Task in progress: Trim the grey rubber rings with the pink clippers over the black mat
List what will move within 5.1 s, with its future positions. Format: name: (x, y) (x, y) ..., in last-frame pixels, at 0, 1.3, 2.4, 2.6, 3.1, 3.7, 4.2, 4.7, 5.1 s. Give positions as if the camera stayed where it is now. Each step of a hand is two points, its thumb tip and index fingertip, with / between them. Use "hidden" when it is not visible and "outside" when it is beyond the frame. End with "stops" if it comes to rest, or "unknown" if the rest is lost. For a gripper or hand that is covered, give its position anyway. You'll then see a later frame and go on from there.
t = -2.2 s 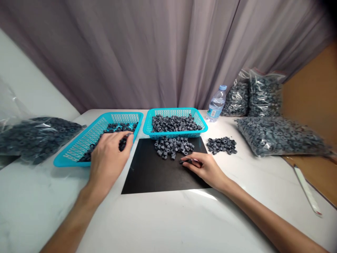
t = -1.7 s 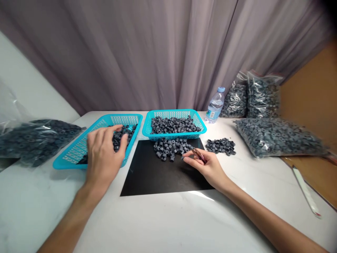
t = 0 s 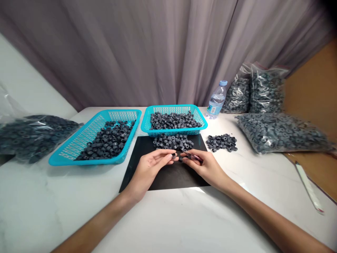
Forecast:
pink clippers: (193, 157) (194, 156) (194, 157) (192, 158) (187, 163) (194, 155) (194, 148) stops
grey rubber ring: (175, 155) (176, 158) (172, 160) (171, 162) hidden hidden hidden hidden hidden
left hand: (173, 155)/(175, 152) (172, 152)/(181, 154) (166, 148)/(177, 156) (171, 158)/(176, 161) (123, 138)/(126, 131) (181, 171)/(181, 160) (180, 172)/(182, 166) (178, 165)/(177, 163) (178, 162)/(178, 158)
right hand: (183, 159)/(181, 159) (184, 158)/(184, 161) (184, 156)/(185, 160) (185, 159)/(184, 161) (189, 163)/(182, 162) (183, 160)/(185, 165) (187, 151)/(183, 159) (190, 147)/(187, 156) (188, 148)/(188, 157)

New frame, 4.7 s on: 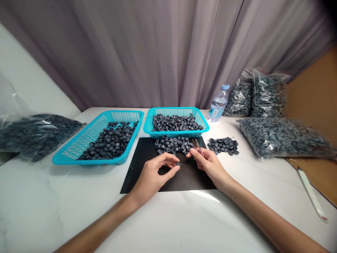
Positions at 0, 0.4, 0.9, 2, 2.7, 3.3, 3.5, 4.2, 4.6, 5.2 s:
pink clippers: (199, 149) (198, 151) (197, 152) (197, 153) (198, 158) (198, 157) (198, 157) (200, 158) (201, 158) (199, 160)
grey rubber ring: hidden hidden hidden (184, 159) (180, 162) (181, 162) (180, 163) (184, 164) (183, 164) (182, 167)
left hand: (180, 167)/(179, 164) (180, 164)/(180, 160) (180, 163)/(183, 160) (173, 163)/(174, 154) (180, 166)/(180, 159) (181, 166)/(178, 162) (181, 167)/(179, 162) (182, 171)/(181, 165) (184, 172)/(182, 165) (183, 173)/(182, 168)
right hand: (192, 149)/(189, 158) (190, 150)/(190, 159) (188, 159)/(191, 157) (186, 156)/(182, 160) (184, 162)/(178, 160) (186, 160)/(182, 165) (185, 162)/(182, 164) (186, 162)/(186, 168) (188, 160)/(188, 166) (185, 165)/(189, 171)

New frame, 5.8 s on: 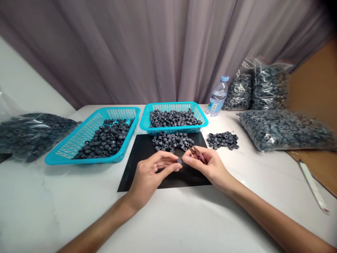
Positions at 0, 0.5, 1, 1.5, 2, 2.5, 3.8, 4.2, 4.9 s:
pink clippers: (198, 154) (195, 159) (210, 138) (214, 136) (200, 145) (188, 160) (185, 159) (186, 158) (190, 153)
grey rubber ring: (180, 161) (180, 163) (178, 160) (176, 156) (174, 155) (161, 146) hidden hidden hidden
left hand: (180, 167)/(177, 161) (180, 170)/(178, 165) (180, 163)/(175, 160) (176, 156)/(175, 154) (173, 153)/(175, 154) (159, 147)/(159, 144) (154, 148)/(155, 148) (162, 154)/(164, 155) (170, 161)/(171, 151)
right hand: (184, 158)/(187, 164) (181, 164)/(183, 167) (203, 137)/(200, 143) (210, 135)/(213, 142) (200, 146)/(195, 148) (190, 157)/(181, 155) (189, 156)/(180, 150) (189, 155)/(181, 152) (188, 152)/(181, 158)

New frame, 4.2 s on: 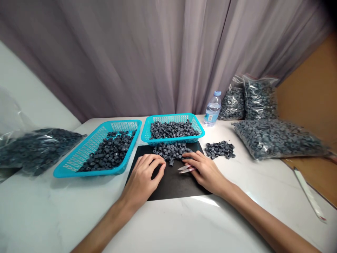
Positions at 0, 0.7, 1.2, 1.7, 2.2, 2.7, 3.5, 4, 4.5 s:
pink clippers: (186, 169) (189, 164) (191, 169) (192, 163) (188, 169) (189, 167) (186, 164) (186, 163) (192, 164)
grey rubber ring: hidden (171, 164) (173, 174) stops
grey rubber ring: hidden (179, 165) (179, 173) (180, 172) (180, 171) (179, 170) (178, 169) (177, 171) (179, 172)
left hand: (163, 165)/(166, 165) (171, 172)/(172, 162) (175, 177)/(181, 173) (175, 178)/(180, 172) (177, 179)/(182, 170) (177, 180)/(179, 170) (177, 174)/(179, 169) (179, 176)/(181, 167) (179, 176)/(181, 170)
right hand: (189, 166)/(181, 162) (188, 162)/(182, 168) (181, 174)/(182, 173) (184, 165)/(186, 168) (185, 170)/(184, 174) (189, 168)/(190, 169) (180, 169)/(182, 173) (180, 170)/(182, 171) (182, 168)/(186, 171)

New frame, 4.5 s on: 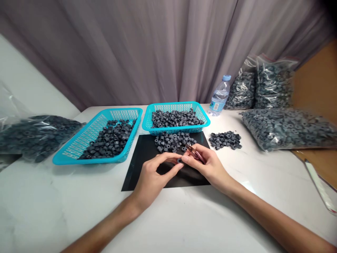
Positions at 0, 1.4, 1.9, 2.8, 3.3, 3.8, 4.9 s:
pink clippers: (195, 153) (183, 155) stops
grey rubber ring: (181, 161) (174, 155) (175, 155) stops
left hand: (181, 166)/(183, 160) (174, 156)/(174, 153) (176, 155)/(175, 153) (175, 156)/(174, 154) stops
right hand: (184, 157)/(188, 160) (191, 160)/(182, 146) (191, 159)/(182, 145) (189, 160)/(184, 148) stops

